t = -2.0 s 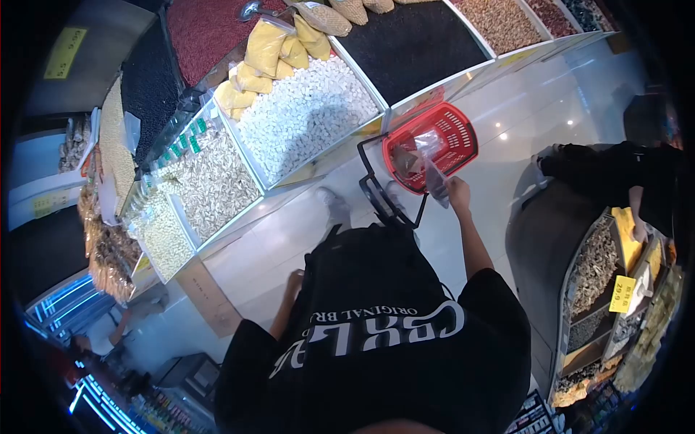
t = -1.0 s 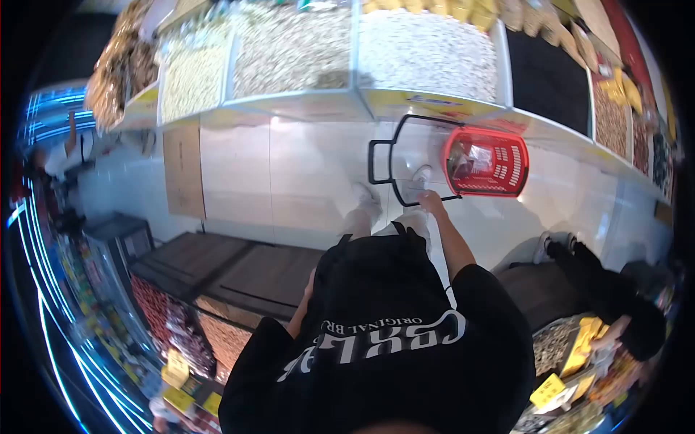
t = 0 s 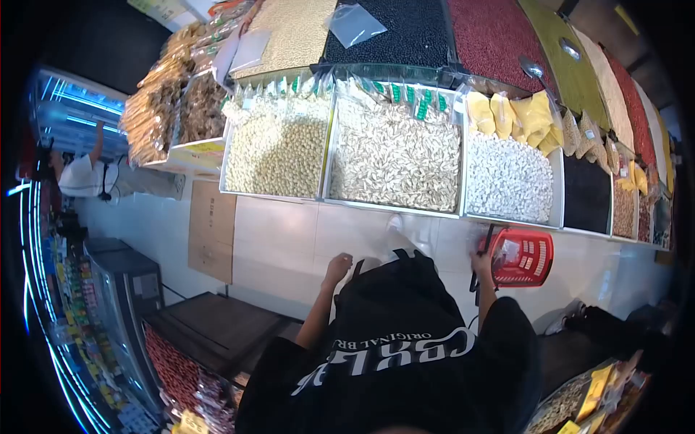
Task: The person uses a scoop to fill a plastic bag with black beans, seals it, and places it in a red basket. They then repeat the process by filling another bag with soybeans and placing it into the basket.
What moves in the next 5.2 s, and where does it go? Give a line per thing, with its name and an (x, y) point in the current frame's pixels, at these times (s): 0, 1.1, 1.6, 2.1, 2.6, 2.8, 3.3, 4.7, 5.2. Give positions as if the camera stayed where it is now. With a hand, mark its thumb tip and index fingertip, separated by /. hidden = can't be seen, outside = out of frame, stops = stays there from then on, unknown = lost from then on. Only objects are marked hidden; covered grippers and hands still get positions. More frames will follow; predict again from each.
red shopping basket: (519, 257) (439, 244) (453, 251) stops
clear zip bag for black beans: (356, 25) (356, 25) (356, 25) (356, 26) (348, 46) (354, 38) (328, 18) (288, 40) (375, 19)
metal scoop: (532, 69) (532, 69) (532, 69) (532, 69) (532, 69) (531, 69) (545, 62) (410, 29) (435, 21)
left hand: (349, 257)/(349, 257) (324, 230)/(324, 232) (316, 221)/(315, 222) (336, 33)/(337, 32) (336, 14)/(334, 13) (345, 4)/(344, 6) outside (274, 14)/(277, 8) outside/(390, 1)
right hand: (472, 248)/(473, 256) (416, 254)/(406, 265) (406, 251)/(402, 252) (412, 244)/(409, 245) (520, 137)/(520, 133) (561, 96)/(560, 95) (557, 66)/(558, 69) (416, 25)/(424, 36) (458, 31)/(457, 39)

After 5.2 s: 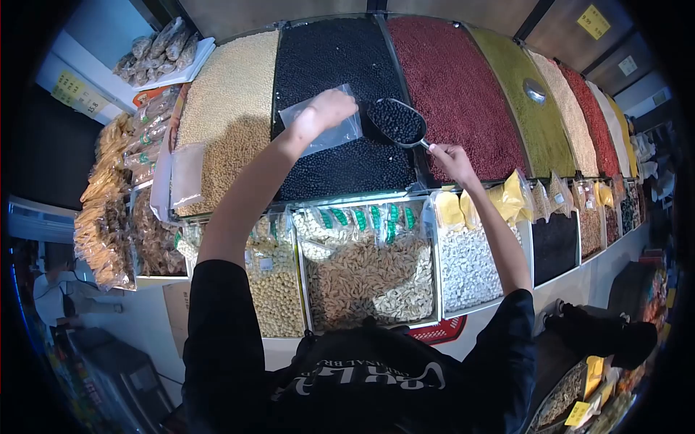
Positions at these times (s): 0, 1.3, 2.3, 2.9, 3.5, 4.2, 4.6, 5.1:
clear zip bag for black beans: (324, 122) (325, 116) (329, 120) (329, 119) (324, 116) (357, 291) (351, 292) (362, 300)
metal scoop: (399, 123) (384, 142) (359, 95) (391, 113) (381, 138) stops
left hand: (341, 111)/(345, 110) (292, 107)/(295, 104) (319, 122)/(319, 85) (333, 119)/(318, 99) (320, 110)/(313, 106) (331, 304)/(332, 303) (326, 304)/(333, 296) (359, 326)/(360, 319)
right hand: (432, 148)/(430, 157) (407, 155)/(409, 167) (397, 83)/(411, 104) (415, 109)/(419, 111) (423, 166)/(416, 130) (391, 312)/(392, 309) (379, 315)/(377, 311) (370, 314)/(377, 303)

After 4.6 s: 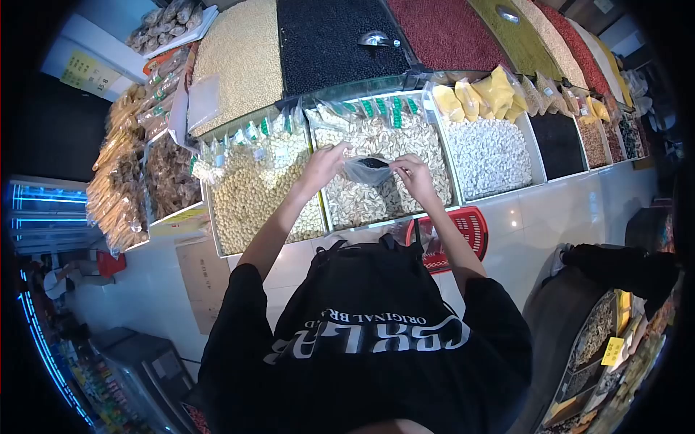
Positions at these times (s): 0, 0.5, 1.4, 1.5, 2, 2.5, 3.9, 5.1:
clear zip bag for black beans: (367, 169) (380, 173) (371, 172) (373, 172) (370, 172) (365, 173) (392, 155) (395, 127)
left hand: (343, 160)/(349, 147) (379, 171)/(378, 162) (372, 169)/(370, 166) (371, 168)/(369, 166) (363, 168)/(360, 167) (355, 169)/(354, 166) (369, 147)/(371, 148) (346, 207)/(328, 161)
right hand: (397, 169)/(394, 163) (388, 170)/(393, 153) (383, 168)/(386, 153) (381, 168)/(383, 153) (372, 168)/(370, 152) (365, 168)/(363, 152) (427, 161)/(439, 136) (358, 161)/(362, 142)

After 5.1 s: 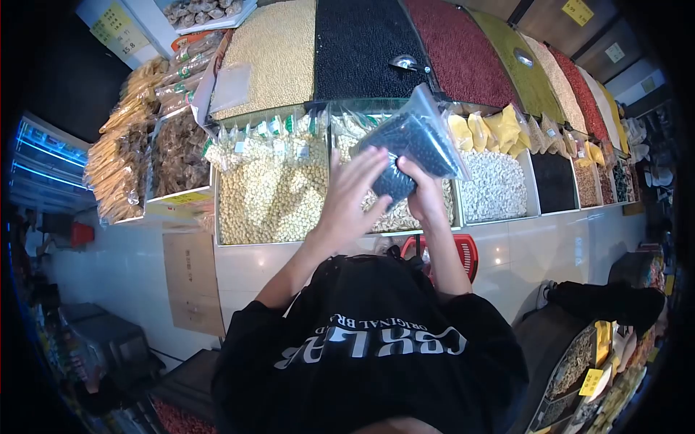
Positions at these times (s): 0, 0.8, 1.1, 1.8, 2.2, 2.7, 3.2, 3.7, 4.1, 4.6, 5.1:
red shopping basket: (441, 258) (441, 258) (441, 258) (441, 258) (440, 263) (422, 265) (373, 269) (360, 266) stops
clear zip bag for black beans: (410, 146) (445, 264) (445, 284) (415, 263) (415, 263) (415, 263) (415, 263) hidden hidden hidden hidden
left hand: (384, 199)/(381, 152) (402, 251)/(401, 243) (323, 311)/(319, 308) (322, 368)/(318, 370) (329, 364)/(326, 365) (263, 336)/(263, 336) (247, 316)/(248, 318) (216, 234)/(217, 242) (206, 112)/(207, 111) (226, 66)/(229, 58) (234, 61)/(238, 59)
right hand: (400, 161)/(401, 146) (459, 277)/(460, 279) (469, 287)/(468, 290) (433, 276)/(423, 281) (417, 271)/(416, 281) (387, 276)/(387, 276) (335, 287)/(336, 296) (331, 280)/(326, 288) (320, 265)/(325, 275) (393, 102)/(395, 90) (405, 61)/(409, 63)

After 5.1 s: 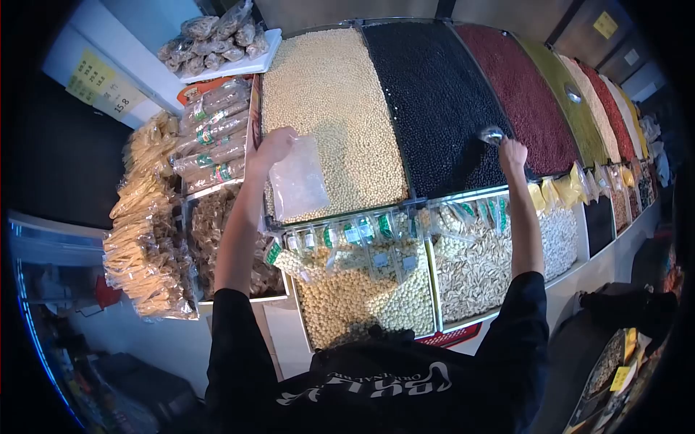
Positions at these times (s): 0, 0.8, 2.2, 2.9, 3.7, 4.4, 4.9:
metal scoop: (492, 136) (388, 176) (382, 159) (383, 131) (365, 113) (396, 135) (385, 145)
clear zip bag for soybeans: (298, 177) (226, 259) (315, 144) (303, 148) stops
left hand: (290, 139)/(294, 133) (198, 290)/(200, 285) (330, 159)/(331, 152) (274, 133)/(276, 131) (290, 127)/(282, 132) (284, 129)/(279, 133) (279, 131)/(273, 135)
right hand: (504, 143)/(506, 143) (412, 180)/(427, 185) (410, 178)/(425, 187) (394, 137)/(410, 132) (399, 126)/(409, 140) (412, 129)/(432, 132) (404, 164)/(406, 175)

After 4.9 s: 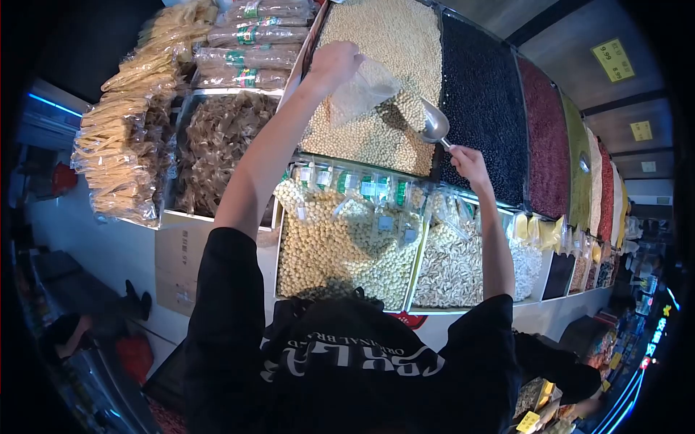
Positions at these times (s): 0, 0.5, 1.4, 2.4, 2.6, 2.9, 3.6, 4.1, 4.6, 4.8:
metal scoop: (432, 122) (441, 87) (413, 125) stops
clear zip bag for soybeans: (364, 89) (364, 92) (375, 101) (359, 289) (347, 292) (344, 301) (329, 304) (354, 309) (362, 308) (364, 308)
left hand: (364, 59)/(352, 60) (369, 59)/(358, 62) (384, 77)/(381, 76) (335, 274)/(326, 269) (315, 279)/(312, 273) (314, 296)/(322, 293) (306, 290)/(308, 283) (359, 306)/(357, 303) (368, 305)/(365, 302) (370, 305)/(366, 300)
right hand: (452, 146)/(448, 156) (500, 109)/(507, 125) (435, 152)/(436, 134) (388, 289)/(388, 289) (378, 300)/(378, 298) (370, 308)/(372, 305) (366, 305)/(373, 305) (367, 301)/(378, 298) (371, 302)/(382, 293) (373, 301)/(382, 294)

